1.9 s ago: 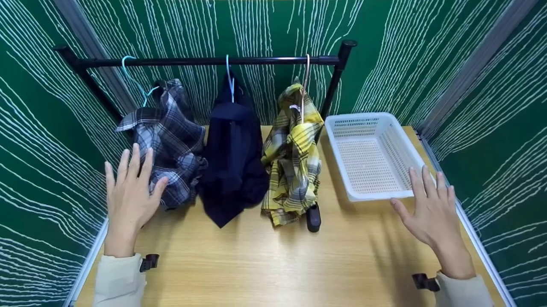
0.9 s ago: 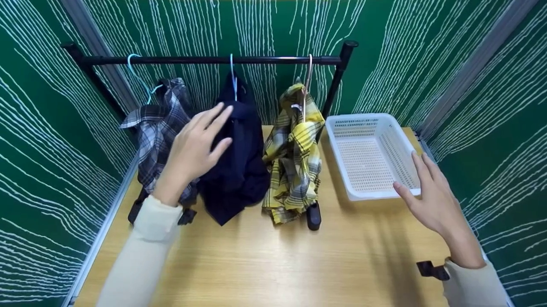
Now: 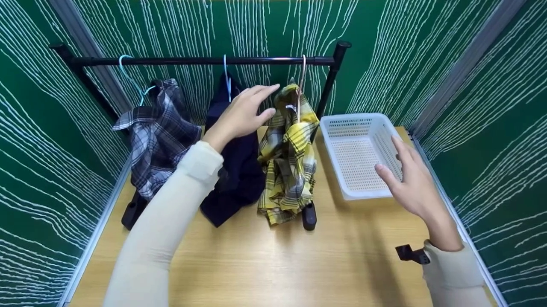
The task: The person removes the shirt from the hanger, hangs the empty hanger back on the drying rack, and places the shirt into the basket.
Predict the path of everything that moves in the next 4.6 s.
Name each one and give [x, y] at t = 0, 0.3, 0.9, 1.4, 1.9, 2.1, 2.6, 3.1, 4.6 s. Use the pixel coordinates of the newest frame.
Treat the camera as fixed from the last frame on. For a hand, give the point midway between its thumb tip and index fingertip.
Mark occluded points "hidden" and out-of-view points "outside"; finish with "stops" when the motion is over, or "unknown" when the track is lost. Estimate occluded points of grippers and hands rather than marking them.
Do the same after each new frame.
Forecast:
yellow plaid shirt: [288, 159] [288, 159] [288, 159] [290, 158] [300, 160] [304, 159] [306, 158] [308, 158] [322, 151]
pink wire hanger: [300, 92] [300, 92] [300, 92] [299, 93] [302, 97] [305, 96] [310, 98] [309, 98] [330, 88]
left hand: [289, 96] [296, 87] [303, 80] [300, 95] [294, 96] [294, 98] [297, 100] [294, 101] [307, 92]
right hand: [395, 148] [391, 144] [389, 147] [378, 149] [374, 151] [375, 148] [375, 140] [373, 131] [405, 105]

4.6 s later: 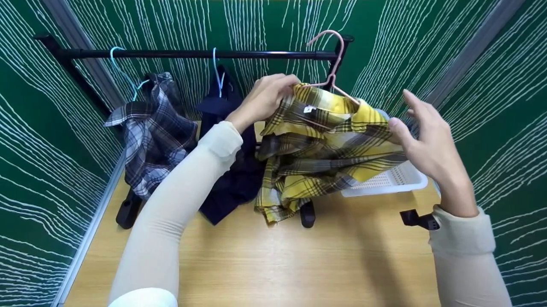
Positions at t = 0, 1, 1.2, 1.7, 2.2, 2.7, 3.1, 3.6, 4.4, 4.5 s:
yellow plaid shirt: [323, 149] [326, 162] [325, 163] [324, 165] [324, 165] [325, 165] [322, 165] [320, 165] stops
pink wire hanger: [331, 84] [335, 108] [334, 112] [335, 114] [339, 113] [337, 113] [333, 113] [327, 113] [321, 116] [320, 116]
left hand: [307, 88] [311, 114] [311, 117] [307, 120] [302, 125] [308, 122] [316, 116] [327, 110] stops
right hand: [408, 102] [384, 130] [382, 136] [383, 139] [385, 139] [382, 142] [379, 141] [373, 142] [368, 144] [367, 144]

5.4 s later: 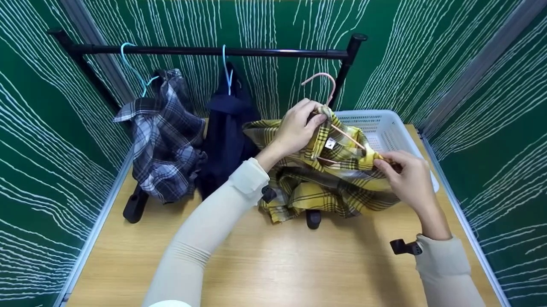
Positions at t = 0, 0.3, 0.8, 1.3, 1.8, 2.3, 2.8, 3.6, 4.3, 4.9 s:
pink wire hanger: [325, 117] [325, 117] [323, 117] [323, 117] [322, 116] [318, 114] [314, 111] [319, 116] stops
left hand: [337, 114] [337, 114] [335, 113] [334, 112] [333, 111] [330, 109] stops
right hand: [386, 158] [394, 160] [401, 163] [405, 166] [407, 166] [410, 165] [406, 165] [401, 161] [401, 166] [403, 166]

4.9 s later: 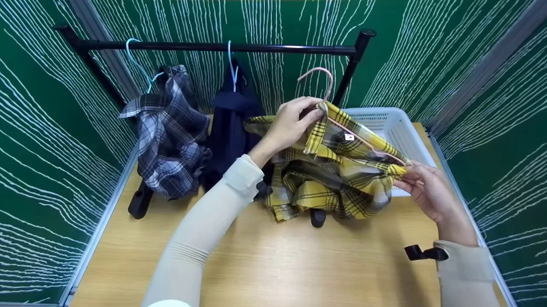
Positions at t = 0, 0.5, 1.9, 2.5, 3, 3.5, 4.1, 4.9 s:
yellow plaid shirt: [329, 165] [329, 166] [320, 166] [312, 168] [315, 169] stops
right hand: [410, 165] [411, 167] [378, 174] [348, 178] [392, 168] [418, 136] [383, 129] [361, 132]

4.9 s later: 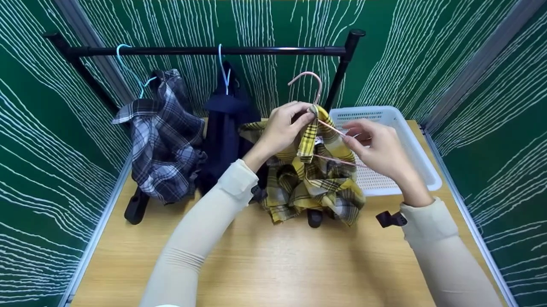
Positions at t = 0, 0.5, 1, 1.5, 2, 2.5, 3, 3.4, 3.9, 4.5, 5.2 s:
yellow plaid shirt: [311, 169] [312, 170] [311, 170] [313, 170] [313, 170] [313, 170] [311, 169] [311, 169] [309, 171] [306, 174] [305, 178]
pink wire hanger: [315, 114] [319, 116] [321, 116] [335, 113] [356, 111] [374, 110] [388, 110] [399, 112] [408, 114] [414, 114] [415, 114]
left hand: [327, 111] [330, 112] [332, 113] [336, 112] [334, 111] [336, 112] [331, 111] [326, 113] [317, 117] [312, 124] [312, 145]
right hand: [354, 131] [349, 134] [350, 132] [367, 129] [389, 127] [406, 127] [420, 127] [432, 129] [441, 132] stops

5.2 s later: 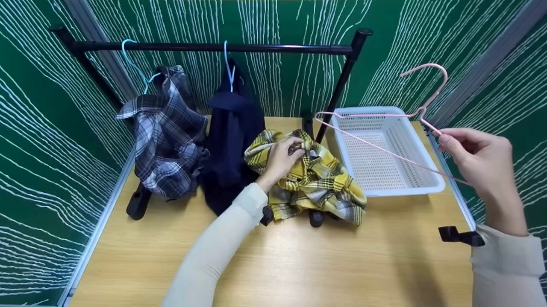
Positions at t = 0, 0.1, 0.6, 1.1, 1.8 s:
pink wire hanger: [421, 115] [420, 115] [415, 118] [409, 119] hidden
left hand: [315, 144] [316, 147] [316, 157] [315, 154] unknown

